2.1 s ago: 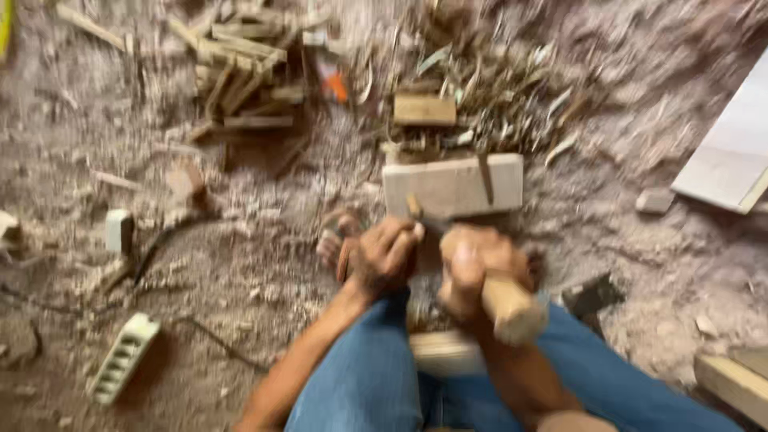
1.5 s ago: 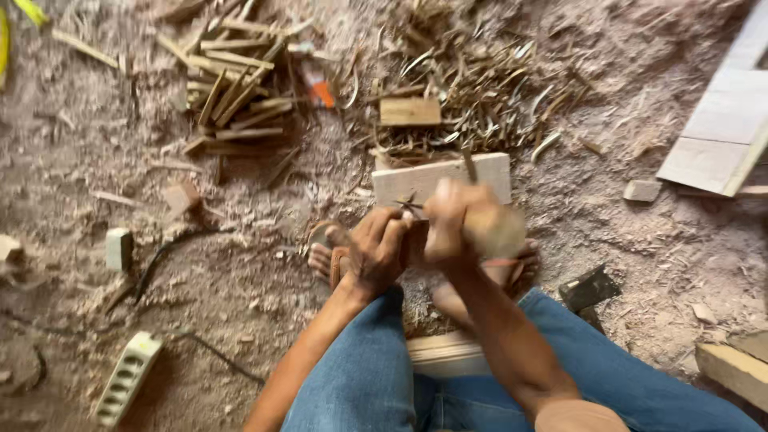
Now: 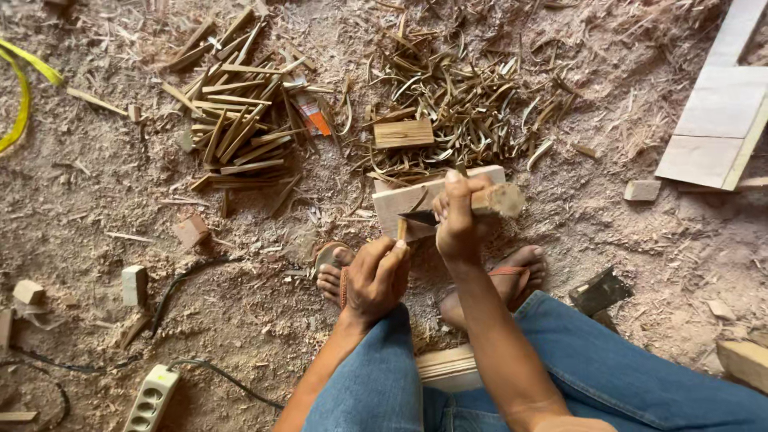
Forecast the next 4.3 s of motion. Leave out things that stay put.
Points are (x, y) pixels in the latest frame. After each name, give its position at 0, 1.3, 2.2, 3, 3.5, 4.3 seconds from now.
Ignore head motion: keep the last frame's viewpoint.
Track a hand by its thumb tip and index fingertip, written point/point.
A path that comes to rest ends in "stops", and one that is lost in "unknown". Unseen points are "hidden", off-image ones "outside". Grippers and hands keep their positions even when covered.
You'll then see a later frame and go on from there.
wide chisel with wooden handle: (462, 208) (486, 304) (444, 262) (464, 286) (494, 273) (471, 221)
right hand: (456, 181)/(461, 198) (444, 211)/(445, 221) (436, 244)/(439, 253) (442, 264)/(449, 271) (471, 214)/(477, 219) (453, 199)/(456, 208)

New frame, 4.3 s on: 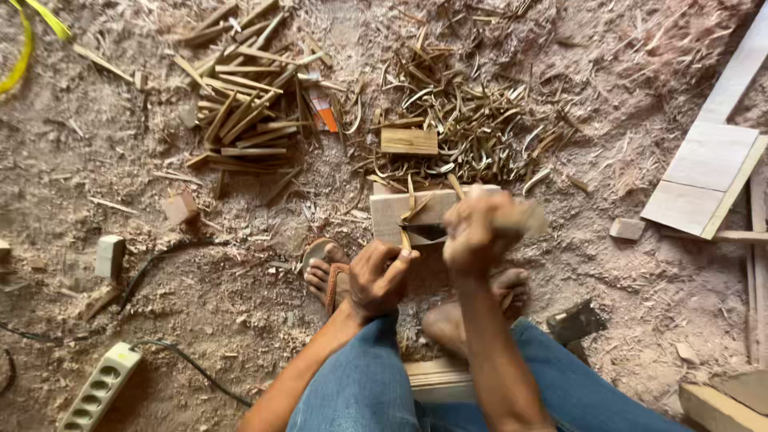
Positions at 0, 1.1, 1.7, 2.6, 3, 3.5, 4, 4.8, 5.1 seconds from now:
wide chisel with wooden handle: (474, 224) (453, 259) (477, 306) (450, 256) (453, 257) (451, 282) (459, 277) (532, 240) (490, 276)
thin wooden peg: (406, 242) (413, 241) (405, 233) (376, 229) (282, 151) hidden hidden hidden hidden
thin wooden peg: (456, 186) (456, 186) (456, 186) (456, 186) (456, 186) (479, 187) (423, 118) (402, 223) (403, 224)
left hand: (414, 257)/(411, 248) (416, 259)/(410, 257) (407, 255)/(408, 250) (389, 233)/(382, 223) (276, 161)/(285, 148) (463, 188)/(473, 177) (402, 146)/(411, 128) (404, 233)/(391, 207) (402, 245)/(397, 239)
right hand: (459, 202)/(460, 211) (439, 245)/(443, 245) (441, 229)/(447, 233) (444, 229)/(451, 240) (437, 239)/(443, 252) (427, 264)/(440, 278) (433, 259)/(447, 274) (532, 210)/(532, 229) (477, 254)/(489, 269)

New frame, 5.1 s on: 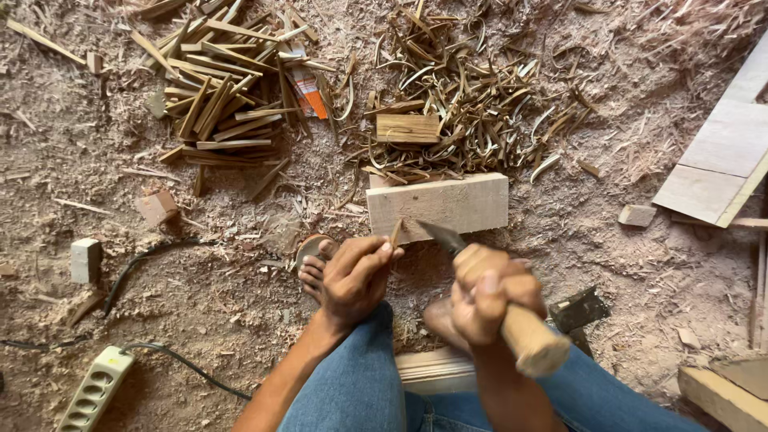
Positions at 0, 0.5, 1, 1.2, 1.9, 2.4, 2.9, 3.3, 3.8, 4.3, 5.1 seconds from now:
wide chisel with wooden handle: (492, 294) (472, 325) (450, 302) (435, 269) (457, 304) (477, 314) (455, 332) (443, 260) (445, 272) (456, 276) (473, 266)
small flat brown wood slab: (408, 128) (408, 128) (408, 128) (408, 128) (408, 128) (408, 128) (408, 128) (408, 128) (408, 128) (408, 128) (371, 111)
thin wooden peg: (395, 235) (398, 235) (397, 238) (401, 230) (395, 232) (400, 234) (395, 242) (350, 209) (226, 87) stops
left hand: (396, 255)/(390, 249) (400, 263)/(400, 259) (404, 259)/(398, 257) (404, 268)/(399, 265) (394, 253)/(388, 249) (400, 252)/(392, 259) (401, 252)/(398, 254) (332, 209)/(326, 213) (274, 193)/(278, 187) (366, 201)/(365, 194) (366, 134)/(374, 99)
right hand: (477, 270)/(491, 286) (477, 300)/(485, 306) (448, 282)/(458, 294) (432, 261)/(440, 273) (454, 275)/(466, 281) (451, 276)/(463, 285) (429, 282)/(442, 290) (433, 241)/(441, 251) (433, 253)/(441, 263) (436, 254)/(444, 268) (448, 246)/(460, 264)

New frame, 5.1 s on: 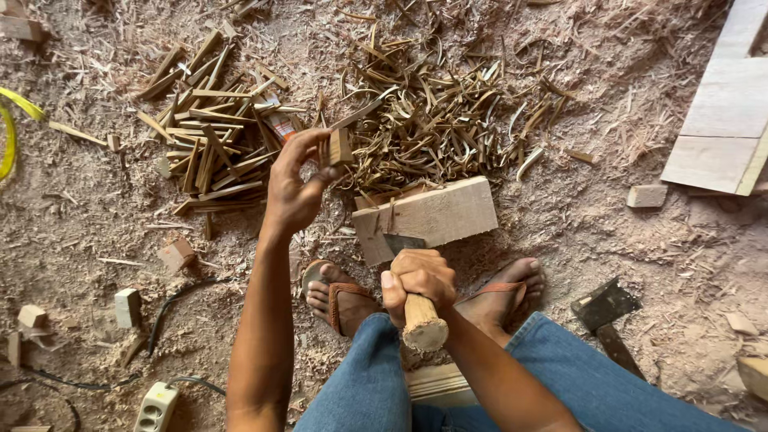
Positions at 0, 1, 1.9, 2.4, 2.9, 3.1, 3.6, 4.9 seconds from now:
wide chisel with wooden handle: (415, 289) (407, 295) (405, 296) (419, 209) (401, 304) (393, 334) (373, 304) (381, 345)
small flat brown wood slab: (337, 146) (322, 169) (399, 140) stops
thin wooden peg: (354, 116) (354, 116) (353, 118) (321, 238) (349, 248) (351, 243) (346, 239) (345, 257)
left hand: (330, 170)/(330, 137) (333, 182)/(321, 155) (349, 131)/(350, 128) (301, 231)/(295, 216) (362, 271)/(348, 264) (356, 268)/(349, 268) (358, 263)/(350, 272) (357, 277)/(348, 283)
right hand: (388, 271)/(403, 288) (374, 279)/(393, 294) (375, 279)/(391, 292) (399, 184)/(403, 200) (391, 307)/(400, 313) (382, 325)/(392, 333) (354, 299)/(346, 305) (367, 319)/(378, 329)

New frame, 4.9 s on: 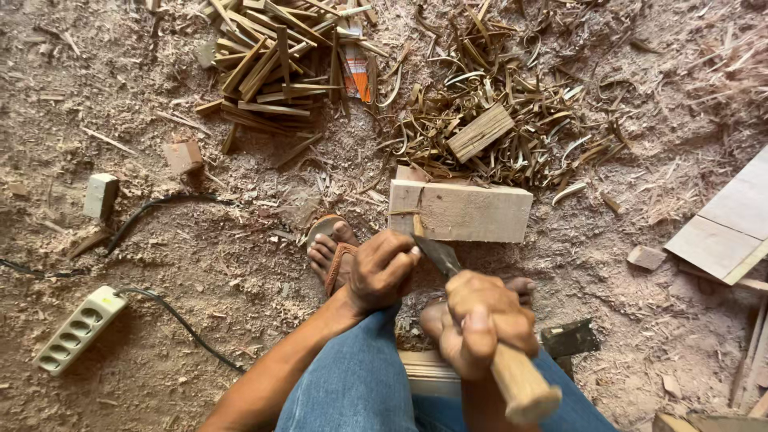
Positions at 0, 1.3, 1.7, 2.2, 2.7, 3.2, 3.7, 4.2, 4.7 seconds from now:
wide chisel with wooden handle: (482, 326) (472, 264) (477, 280) (487, 240) (475, 309) (509, 241) (488, 295) (462, 263) (470, 270)
thin wooden peg: (418, 228) (421, 231) (420, 236) (424, 223) (428, 225) (431, 228) (433, 229) stops
left hand: (419, 251)/(411, 254) (424, 251)/(426, 239) (427, 251)/(425, 244) (427, 247)/(422, 240) (425, 256)/(429, 242) (423, 244)/(420, 239) (431, 254)/(432, 246) (436, 255)/(439, 244) (435, 254)/(430, 249)
right hand: (472, 298)/(479, 310) (460, 253)/(462, 258) (470, 273)/(477, 280) (499, 253)/(500, 258) (457, 280)/(456, 282) (514, 209)/(515, 224) (470, 273)/(477, 283) (462, 242)/(467, 252) (459, 257)/(456, 268)

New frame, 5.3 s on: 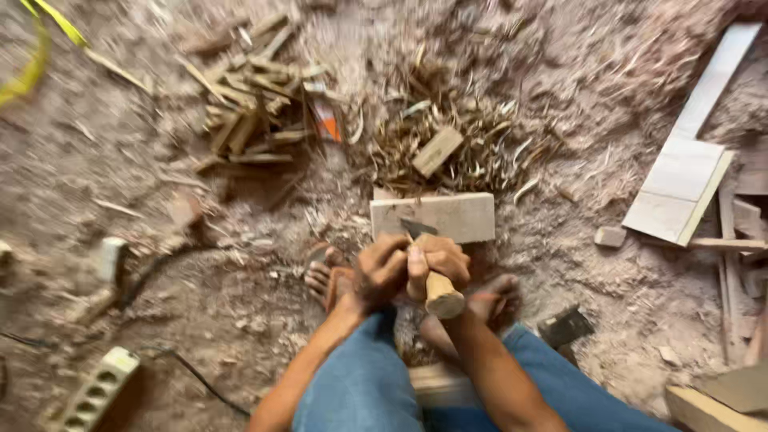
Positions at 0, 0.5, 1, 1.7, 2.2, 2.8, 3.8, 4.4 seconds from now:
wide chisel with wooden handle: (432, 268) (441, 262) (447, 259) (444, 274) (485, 242) (532, 206) (587, 215) (590, 188)
pale rectangular wood block: (432, 218) (432, 218) (432, 218) (432, 218) (432, 218) (432, 218) (473, 195) (479, 256)
thin wooden peg: (409, 239) (363, 213) hidden hidden hidden hidden hidden hidden
left hand: (413, 256)/(407, 253) (376, 213)/(379, 214) (392, 273)/(394, 279) (367, 315)/(369, 295) (375, 298)/(377, 286) (354, 268)/(359, 255) (466, 224)/(496, 169) (476, 284)/(494, 236)
right hand: (419, 259)/(431, 260) (430, 239)/(434, 253) (438, 241)/(444, 255) (444, 277)/(431, 275) (459, 234)/(435, 225) (542, 218)/(508, 197) (584, 203)/(599, 221) (559, 194)/(573, 185)

